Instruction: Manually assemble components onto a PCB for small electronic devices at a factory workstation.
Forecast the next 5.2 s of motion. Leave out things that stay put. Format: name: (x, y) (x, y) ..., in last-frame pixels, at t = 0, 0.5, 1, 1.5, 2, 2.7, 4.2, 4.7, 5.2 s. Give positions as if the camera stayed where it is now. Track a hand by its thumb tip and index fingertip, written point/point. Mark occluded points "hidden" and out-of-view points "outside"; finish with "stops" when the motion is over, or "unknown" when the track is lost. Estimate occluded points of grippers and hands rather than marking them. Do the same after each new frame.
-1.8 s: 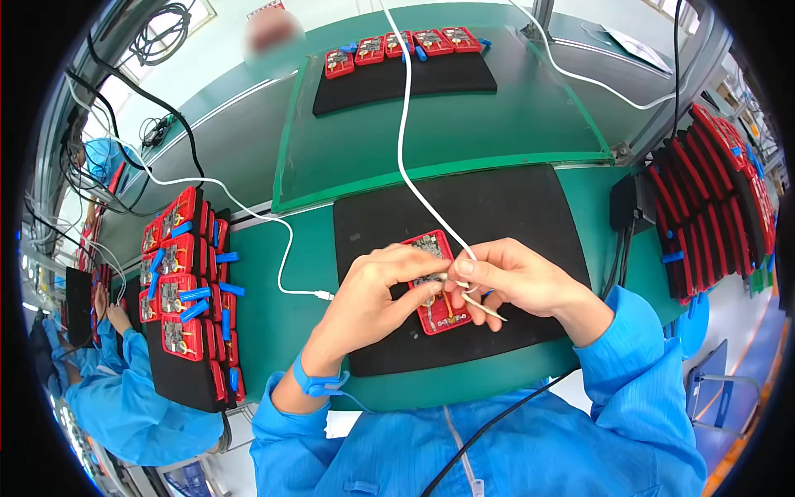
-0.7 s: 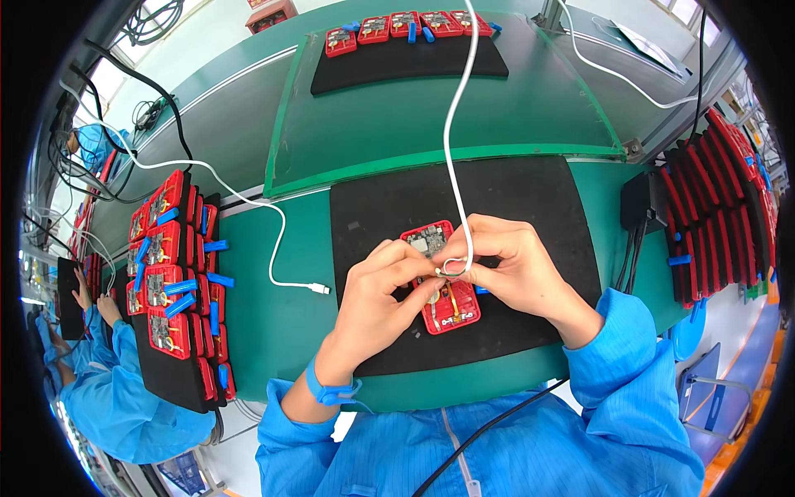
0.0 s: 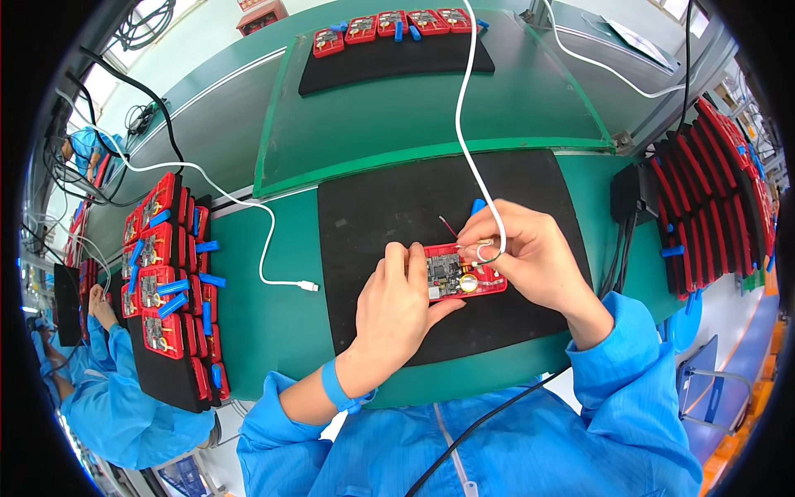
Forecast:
white test cable with wired probe tip: (460, 137) (447, 142) (465, 148) (449, 149) (443, 149) (440, 150) (442, 152) stops
left hand: (448, 305)/(418, 252) (449, 278)/(446, 266) (436, 277)/(435, 266) stops
right hand: (472, 250)/(463, 236) (452, 258)/(446, 243) (457, 260)/(453, 250) (451, 261)/(448, 252) (450, 261)/(448, 252) (448, 265)/(446, 256) (453, 260)/(445, 246) (453, 264)/(446, 252) (454, 266)/(447, 255)

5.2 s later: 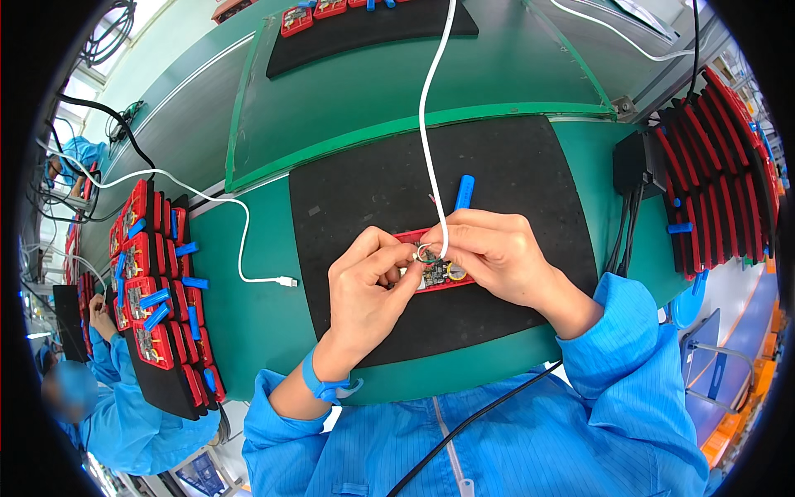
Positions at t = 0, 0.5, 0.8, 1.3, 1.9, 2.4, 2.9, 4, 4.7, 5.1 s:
white test cable with wired probe tip: (422, 127) (422, 128) (396, 128) (401, 126) (413, 126) (417, 128) stops

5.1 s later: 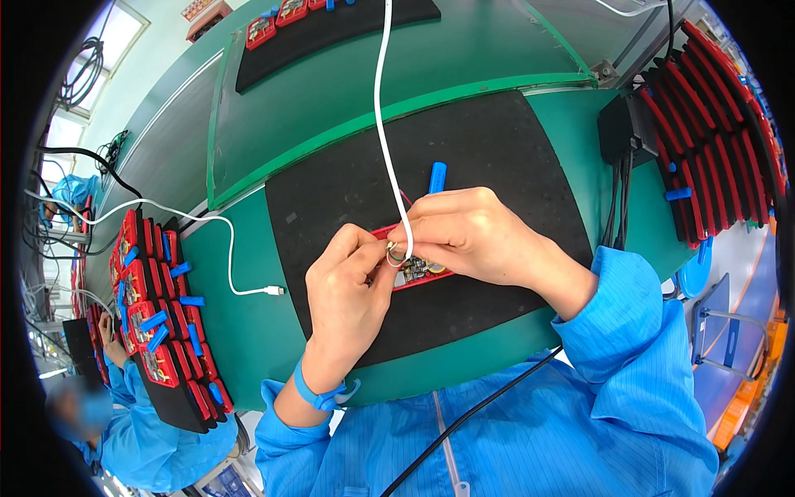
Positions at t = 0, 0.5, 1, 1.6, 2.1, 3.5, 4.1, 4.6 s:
white test cable with wired probe tip: (379, 124) (378, 121) (373, 119) (374, 107) (400, 72) stops
white USB cable: (184, 215) (184, 215) (184, 215) (184, 215) (166, 222) (172, 230) (169, 233) (174, 215)
left hand: (395, 251)/(388, 248) (395, 250)/(390, 247) (391, 256)/(391, 249) (328, 267)/(336, 243) (272, 299)/(274, 287) (349, 268)/(349, 254) stops

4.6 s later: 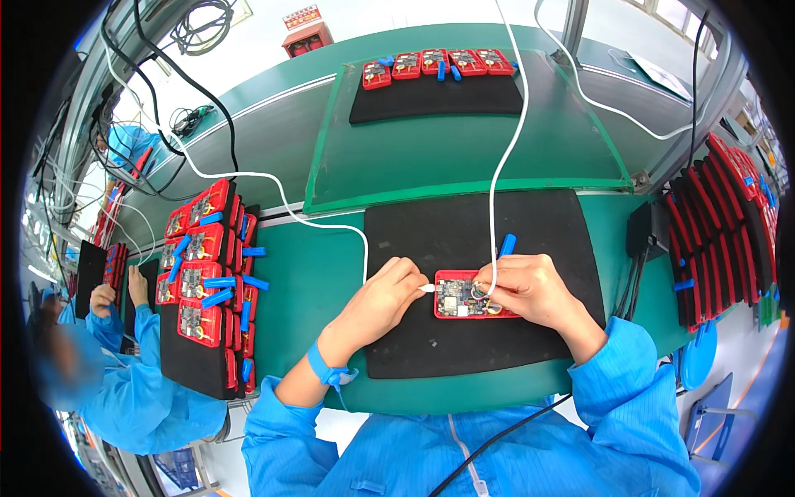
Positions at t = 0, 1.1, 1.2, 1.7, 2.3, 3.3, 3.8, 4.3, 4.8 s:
white test cable with wired probe tip: (503, 162) (479, 179) (480, 180) (482, 180) (484, 179) (489, 177) (488, 173) (480, 181) (483, 182)
left hand: (423, 295)/(425, 285) (416, 297)/(422, 284) (416, 297)/(421, 283) (416, 296)/(421, 284) (421, 298)/(423, 286) (423, 289)/(430, 277) (451, 327)/(462, 269) (406, 307)/(411, 284) (411, 295)/(414, 289)

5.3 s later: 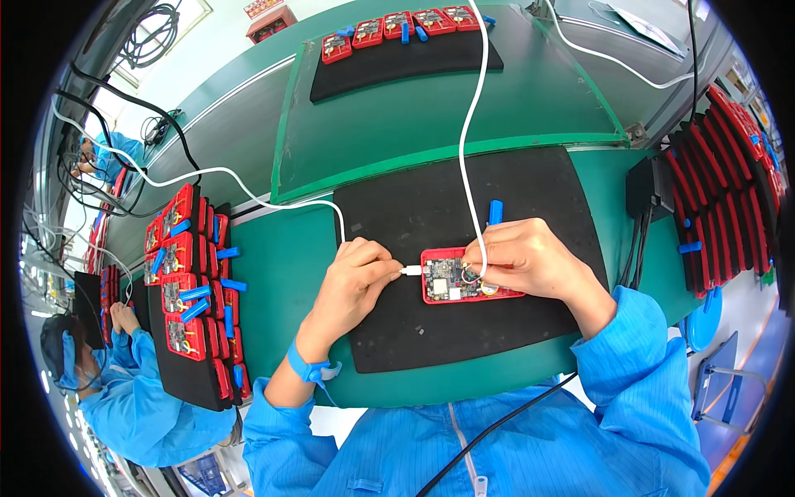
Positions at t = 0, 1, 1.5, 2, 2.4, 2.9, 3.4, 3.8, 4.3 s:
white test cable with wired probe tip: (462, 144) (437, 4) stops
white USB cable: (247, 190) (191, 180) (192, 177) stops
left hand: (396, 279)/(399, 270) (414, 264)/(409, 232) (448, 288)/(436, 217) (419, 251)/(409, 218) (410, 245)/(403, 216) (408, 245)/(403, 219) stops
right hand: (475, 272)/(472, 263) (473, 263)/(463, 255) stops

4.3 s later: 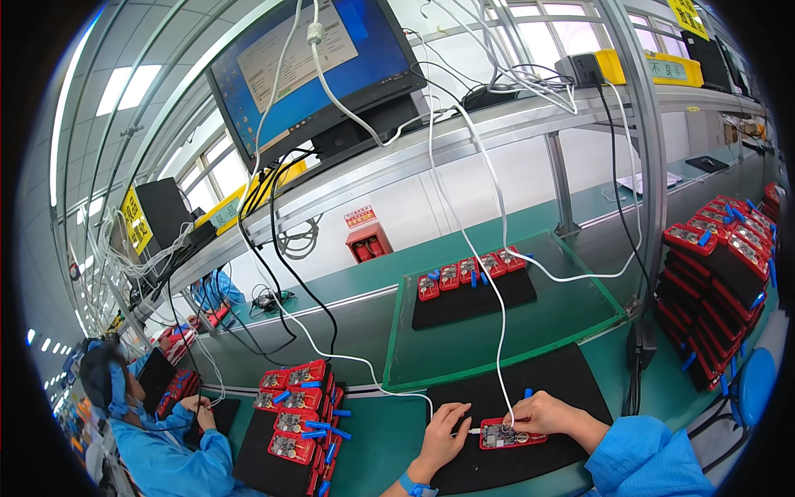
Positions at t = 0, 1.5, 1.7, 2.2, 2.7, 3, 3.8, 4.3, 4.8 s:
white test cable with wired probe tip: (486, 270) hidden (483, 268) (483, 270) (484, 272) (485, 273) (458, 269) (467, 266) (495, 316)

